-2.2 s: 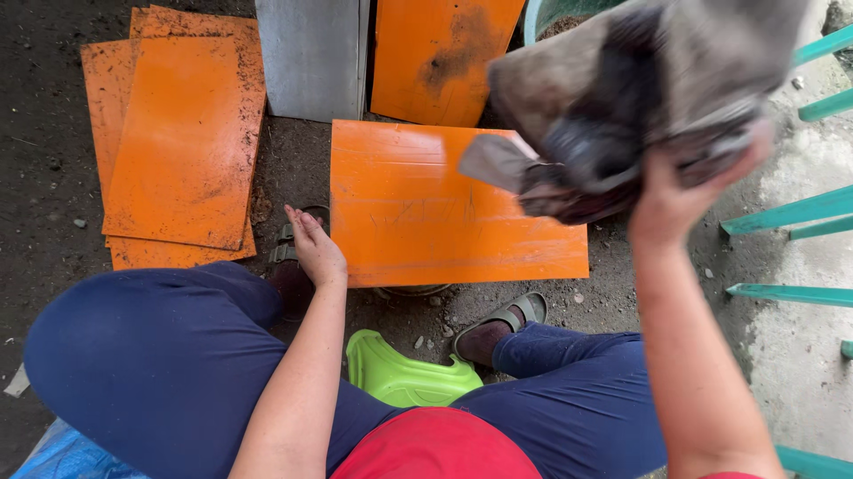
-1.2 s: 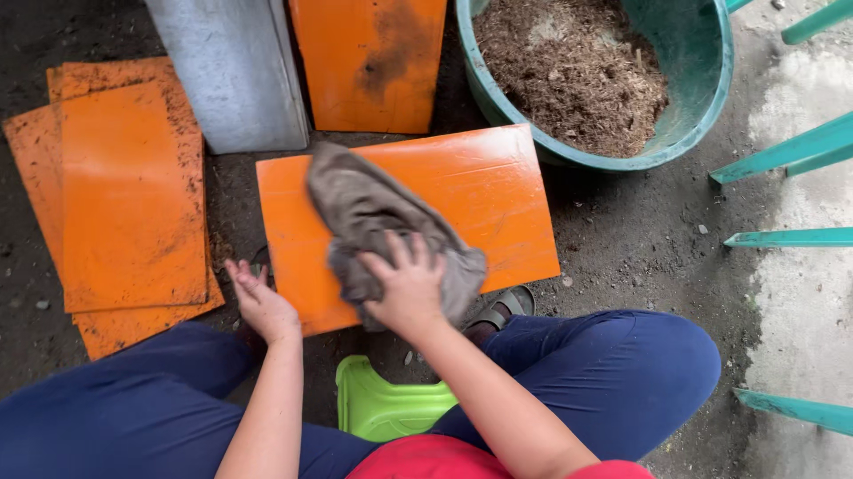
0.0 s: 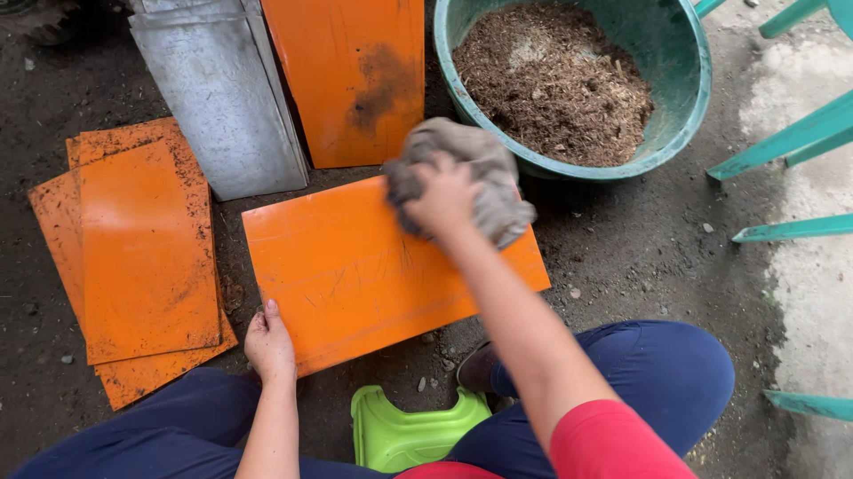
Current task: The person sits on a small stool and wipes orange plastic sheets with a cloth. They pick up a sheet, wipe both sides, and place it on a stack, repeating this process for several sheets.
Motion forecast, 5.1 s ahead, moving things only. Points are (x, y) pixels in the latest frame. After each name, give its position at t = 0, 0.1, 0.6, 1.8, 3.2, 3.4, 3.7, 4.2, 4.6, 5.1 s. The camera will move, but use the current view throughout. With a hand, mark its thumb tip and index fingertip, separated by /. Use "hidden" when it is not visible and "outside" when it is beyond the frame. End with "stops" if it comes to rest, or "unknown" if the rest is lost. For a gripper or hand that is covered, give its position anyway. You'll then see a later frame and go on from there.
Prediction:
orange plastic sheet: (393, 269) (393, 265) (405, 261) (416, 205) (387, 221) (392, 213) (363, 223) (383, 213) (376, 209) (384, 212)
gray-brown cloth: (460, 180) (502, 172) (526, 204) (632, 158) (589, 154) (463, 172) (483, 175) (616, 176) (519, 246) (537, 200)
left hand: (270, 299)/(282, 311) (271, 302)/(283, 316) (273, 285)/(276, 294) (195, 157)/(230, 146) (194, 188)/(150, 141) (193, 190)/(152, 139) (182, 193)/(136, 144) (171, 190)/(145, 140) (162, 192)/(140, 138) (174, 196)/(152, 142)
right hand: (411, 206)/(416, 175) (461, 180)/(470, 149) (523, 177)/(525, 167) (637, 154)/(658, 110) (515, 154)/(520, 137) (382, 195)/(386, 173) (415, 190)/(420, 169) (641, 163)/(638, 138) (521, 213)/(530, 186) (548, 178)/(563, 149)

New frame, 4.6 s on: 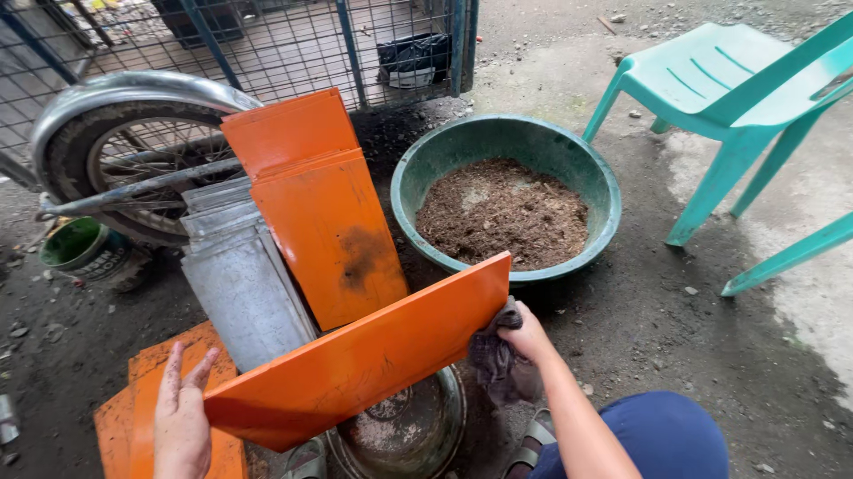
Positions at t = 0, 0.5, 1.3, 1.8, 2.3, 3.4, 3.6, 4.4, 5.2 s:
orange plastic sheet: (367, 357) (368, 358) (410, 246) (326, 344) (390, 317) (348, 309) (349, 304) (394, 313) (374, 380)
gray-brown cloth: (503, 357) (495, 313) (591, 182) (498, 235) (519, 237) (466, 369) (464, 332) (463, 373) (482, 285)
left hand: (194, 385)/(180, 347) (202, 385)/(188, 348) (299, 357)/(293, 340) (253, 252)/(200, 209) (385, 196)/(380, 174) (297, 212)/(301, 232) (290, 213)/(296, 238) (303, 249)/(296, 234) (238, 398)/(254, 399)
right hand: (494, 327)/(494, 303) (496, 293)/(500, 268) (567, 161)/(560, 136) (450, 199)/(434, 174) (531, 180)/(541, 160) (458, 324)/(448, 310) (449, 278)/(448, 254) (486, 325)/(468, 319) (475, 242)/(487, 252)

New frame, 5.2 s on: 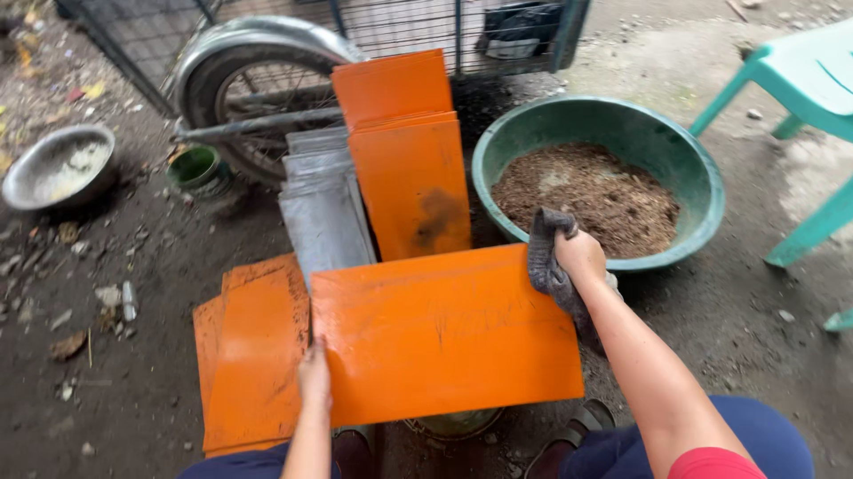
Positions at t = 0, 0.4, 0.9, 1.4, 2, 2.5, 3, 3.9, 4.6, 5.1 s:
orange plastic sheet: (444, 333) (450, 348) (457, 345) (456, 347) (446, 352) (446, 352) (446, 352) (435, 296) (467, 340) (451, 353)
gray-brown cloth: (560, 266) (544, 260) (442, 327) (412, 375) (665, 278) (599, 243) (643, 292) (572, 337) (567, 283) (592, 293)
left hand: (317, 325)/(327, 330) (334, 361)/(345, 375) (329, 360)/(353, 364) (327, 361)/(317, 366) (420, 303)/(420, 311) (566, 222)/(601, 229) (471, 227)/(463, 231) (298, 277)/(307, 280) (345, 401)/(361, 382) (344, 394)/(354, 360)
right hand: (561, 220)/(570, 234) (532, 207)/(549, 221) (429, 271)/(461, 242) (424, 381)/(411, 332) (677, 256)/(731, 235) (596, 273)/(632, 237) (637, 283)/(652, 251) (557, 300)/(543, 270) (575, 316)/(580, 296) (623, 288)/(608, 272)

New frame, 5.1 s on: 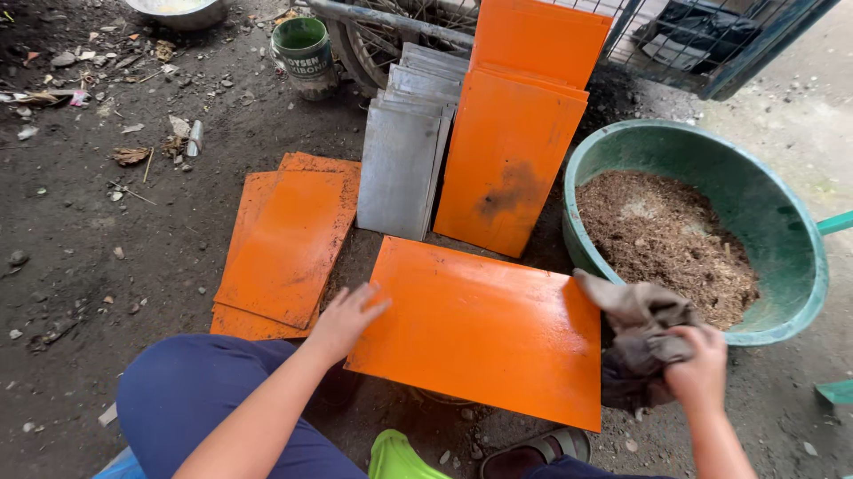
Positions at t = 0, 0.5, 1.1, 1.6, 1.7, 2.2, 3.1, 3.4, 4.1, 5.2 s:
orange plastic sheet: (480, 329) (479, 325) (482, 328) (483, 334) (481, 334) (477, 334) (478, 335) (478, 336) (462, 341) (504, 335)
gray-brown cloth: (640, 339) (731, 234) (511, 312) (413, 314) (421, 311) (600, 319) (636, 368) (710, 350) (577, 298) (450, 280)
left hand: (362, 315)/(384, 289) (344, 295)/(349, 291) (368, 303)/(377, 311) (368, 317)/(372, 311) (365, 312)/(368, 318) (365, 302)/(366, 309) (364, 308)/(365, 312) (368, 307)/(370, 315) (357, 314)/(358, 324) (327, 345)/(359, 321)
right hand: (676, 350)/(669, 328) (852, 250)/(843, 227) (509, 344)/(526, 277) (381, 347)/(388, 297) (392, 340)/(403, 296) (577, 304)/(620, 287) (611, 367)/(644, 350) (704, 339)/(739, 320) (539, 283)/(555, 273) (409, 305)/(401, 278)

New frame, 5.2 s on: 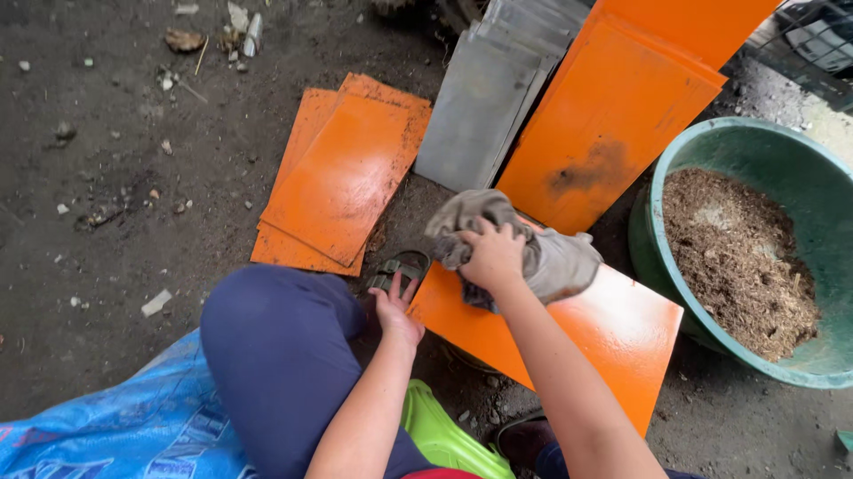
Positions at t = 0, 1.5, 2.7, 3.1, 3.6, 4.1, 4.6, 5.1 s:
orange plastic sheet: (553, 319) (534, 324) (499, 296) (493, 295) (500, 300) (505, 317) (514, 332) (562, 281)
gray-brown cloth: (513, 253) (479, 309) (492, 297) (668, 346) (666, 276) (560, 262) (651, 346) (739, 337)
left hand: (368, 287)/(401, 269) (444, 243)/(430, 247) (390, 262)/(397, 267) (391, 262)/(396, 266) (408, 262)/(406, 269) (392, 268)/(396, 274) (426, 241)/(413, 245) (443, 174)/(447, 177)
right hand: (464, 269)/(461, 238) (423, 335)/(415, 308) (436, 314)/(445, 284) (626, 344)/(650, 324) (641, 295)/(657, 270) (499, 250)/(510, 233) (661, 332)/(646, 331) (739, 353)/(759, 329)

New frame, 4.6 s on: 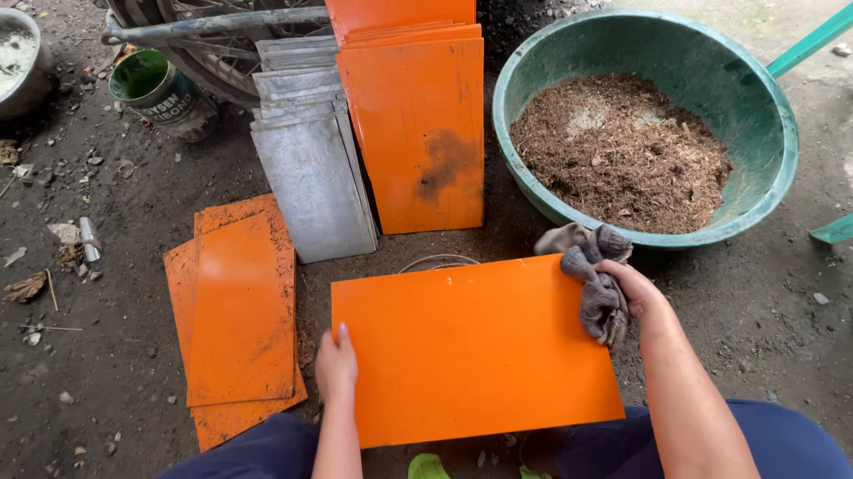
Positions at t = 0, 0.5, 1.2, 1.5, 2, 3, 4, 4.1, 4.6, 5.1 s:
orange plastic sheet: (469, 349) (459, 293) (462, 286) (443, 296) (410, 298) (433, 274) (453, 288) (453, 286) (459, 313) (467, 293)
gray-brown cloth: (593, 277) (643, 233) (668, 215) (610, 258) (548, 264) (650, 266) (582, 356) (587, 352) (604, 341) (617, 301)
left hand: (338, 324)/(335, 330) (286, 277)/(297, 272) (291, 251)/(299, 258) (295, 253)/(293, 261) (272, 256)/(272, 266) (263, 250)/(265, 260) (281, 253)/(285, 256) (275, 252)/(280, 254) (333, 254)/(310, 242) (371, 321)/(360, 319)
right hand: (592, 261)/(582, 266) (652, 249)/(654, 215) (679, 242)/(687, 196) (463, 288)/(467, 274) (501, 270)/(502, 254) (698, 248)/(716, 229) (593, 304)/(595, 278) (600, 308)/(602, 284) (617, 293)/(623, 284) (620, 293)/(642, 274)

